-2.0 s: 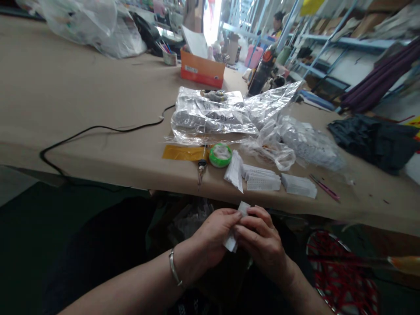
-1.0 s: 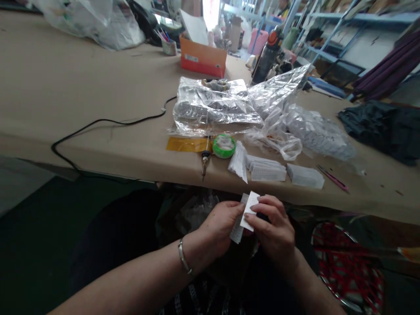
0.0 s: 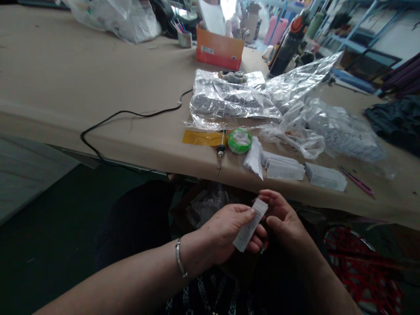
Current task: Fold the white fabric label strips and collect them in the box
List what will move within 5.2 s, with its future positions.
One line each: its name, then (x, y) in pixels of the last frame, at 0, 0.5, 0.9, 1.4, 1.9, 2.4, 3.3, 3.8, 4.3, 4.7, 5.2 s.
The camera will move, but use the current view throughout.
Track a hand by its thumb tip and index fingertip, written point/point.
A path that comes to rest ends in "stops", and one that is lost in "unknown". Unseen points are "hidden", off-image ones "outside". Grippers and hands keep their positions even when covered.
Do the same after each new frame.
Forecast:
white fabric label strips: (250, 226) (251, 239) (243, 231) (240, 232) (235, 222) (216, 192) (218, 180) (214, 187) hidden hidden hidden
left hand: (260, 208)/(265, 223) (269, 230)/(264, 250) (257, 221)/(256, 235) (256, 222)/(255, 234) (248, 213)/(246, 230) (215, 189)/(220, 193) (213, 178)/(217, 184) (211, 185)/(215, 190) (209, 193)/(213, 196) (229, 202)/(233, 208) (269, 183)/(270, 191)
right hand: (266, 219)/(262, 197) (264, 241)/(251, 225) (254, 224)/(253, 198) (251, 223)/(248, 202) (243, 207)/(247, 212) (219, 190)/(219, 195) (223, 180)/(221, 183) (226, 183)/(222, 180) (257, 152)/(260, 156) (263, 181)/(260, 177) (266, 185)/(264, 187)

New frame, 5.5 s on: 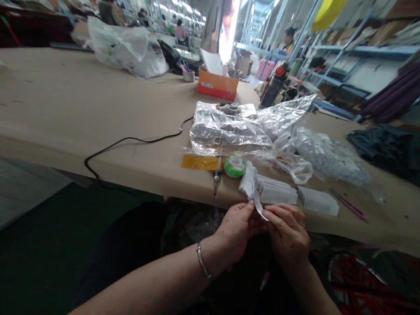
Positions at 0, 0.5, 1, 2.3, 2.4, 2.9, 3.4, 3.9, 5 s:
white fabric label strips: (259, 208) (253, 235) (258, 237) (258, 248) (256, 245) (248, 245) (248, 254) (245, 273) (230, 258)
left hand: (258, 201)/(263, 211) (263, 218)/(266, 221) (271, 230)/(271, 231) (269, 233)/(272, 238) (268, 236)/(269, 237) (259, 233)/(258, 237) (259, 236)/(264, 245) (263, 259)/(259, 278) (243, 242)/(241, 263)
right hand: (267, 216)/(263, 213) (272, 217)/(274, 201) (270, 234)/(263, 236) (283, 248)/(280, 245) (264, 256)/(257, 255) (255, 260)/(248, 262) (271, 244)/(268, 227) (258, 267)/(245, 250) (239, 239)/(241, 243)

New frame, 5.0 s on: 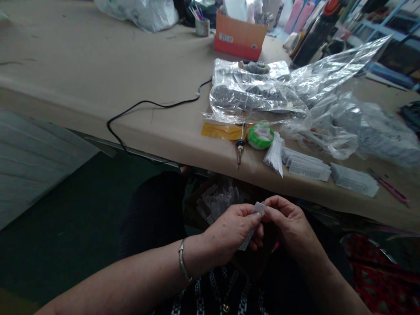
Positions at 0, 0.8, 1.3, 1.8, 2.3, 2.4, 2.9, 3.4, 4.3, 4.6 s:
white fabric label strips: (253, 223) (235, 181) (237, 175) (235, 174) hidden hidden hidden hidden hidden hidden
white fabric label strips: hidden hidden hidden hidden hidden hidden (281, 170) (276, 196) (281, 208) (280, 208)
left hand: (269, 210)/(265, 228) (233, 178)/(236, 184) (232, 172)/(236, 179) (231, 173)/(235, 179) (225, 182)/(230, 182) (227, 184)/(231, 187) (261, 200)/(262, 208) (285, 187)/(287, 191) (292, 199)/(300, 204) (291, 197)/(296, 203)
right hand: (262, 208)/(263, 211) (238, 179)/(239, 184) (240, 174)/(239, 178) (238, 179)/(238, 177) (271, 144)/(269, 136) (289, 148)/(290, 147) (286, 179)/(280, 174) (295, 199)/(294, 184) (291, 214)/(281, 214) (300, 211)/(295, 201)

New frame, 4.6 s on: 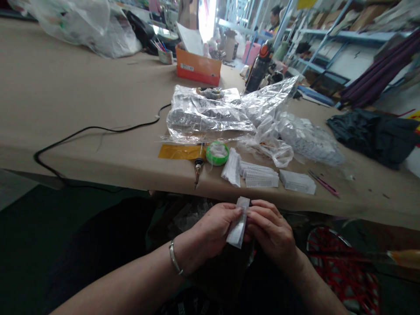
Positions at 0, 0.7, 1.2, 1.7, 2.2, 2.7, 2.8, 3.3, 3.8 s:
white fabric label strips: (238, 222) (238, 227) (229, 225) (228, 232) (226, 263) (207, 294) (207, 296) (206, 301) (204, 272)
left hand: (247, 210)/(251, 215) (244, 213)/(248, 218) (238, 216)/(235, 221) (234, 216)/(242, 223) (241, 244)/(243, 260) (224, 270)/(226, 286) (224, 273)/(227, 288) (225, 275)/(226, 292) (215, 253)/(216, 277)
right hand: (256, 222)/(248, 213) (291, 210)/(289, 206) (235, 240)/(226, 242) (250, 229)/(250, 214) (239, 256)/(229, 242) (224, 271)/(219, 244) (223, 275)/(217, 251) (221, 278)/(213, 261) (214, 251)/(218, 254)

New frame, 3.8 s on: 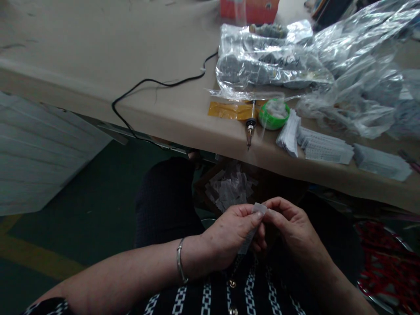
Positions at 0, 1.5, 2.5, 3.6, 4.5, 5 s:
white fabric label strips: (253, 225) (245, 158) hidden hidden hidden hidden
white fabric label strips: hidden hidden hidden (278, 185) (281, 192) (281, 194)
left hand: (267, 212)/(266, 231) (241, 155)/(245, 161) (236, 169)/(239, 166) (291, 177)/(291, 179) (295, 181)/(301, 188) (294, 184)/(297, 191)
right hand: (264, 210)/(264, 214) (249, 157)/(250, 160) (291, 162)/(295, 146) (319, 168)/(314, 160) (312, 195)/(317, 178) (372, 182)/(367, 176)

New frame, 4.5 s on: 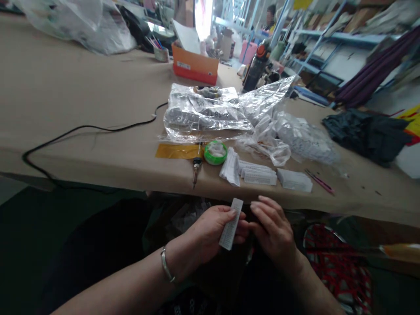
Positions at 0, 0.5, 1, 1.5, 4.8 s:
white fabric label strips: (231, 224) (232, 226) (227, 226) (220, 232) hidden
left hand: (240, 211)/(246, 216) (241, 214)/(244, 220) (238, 215)/(240, 218) (233, 222)/(230, 226) unknown
right hand: (255, 221)/(253, 206) (295, 198)/(292, 194) (233, 234)/(226, 235) (228, 246)/(220, 247) unknown

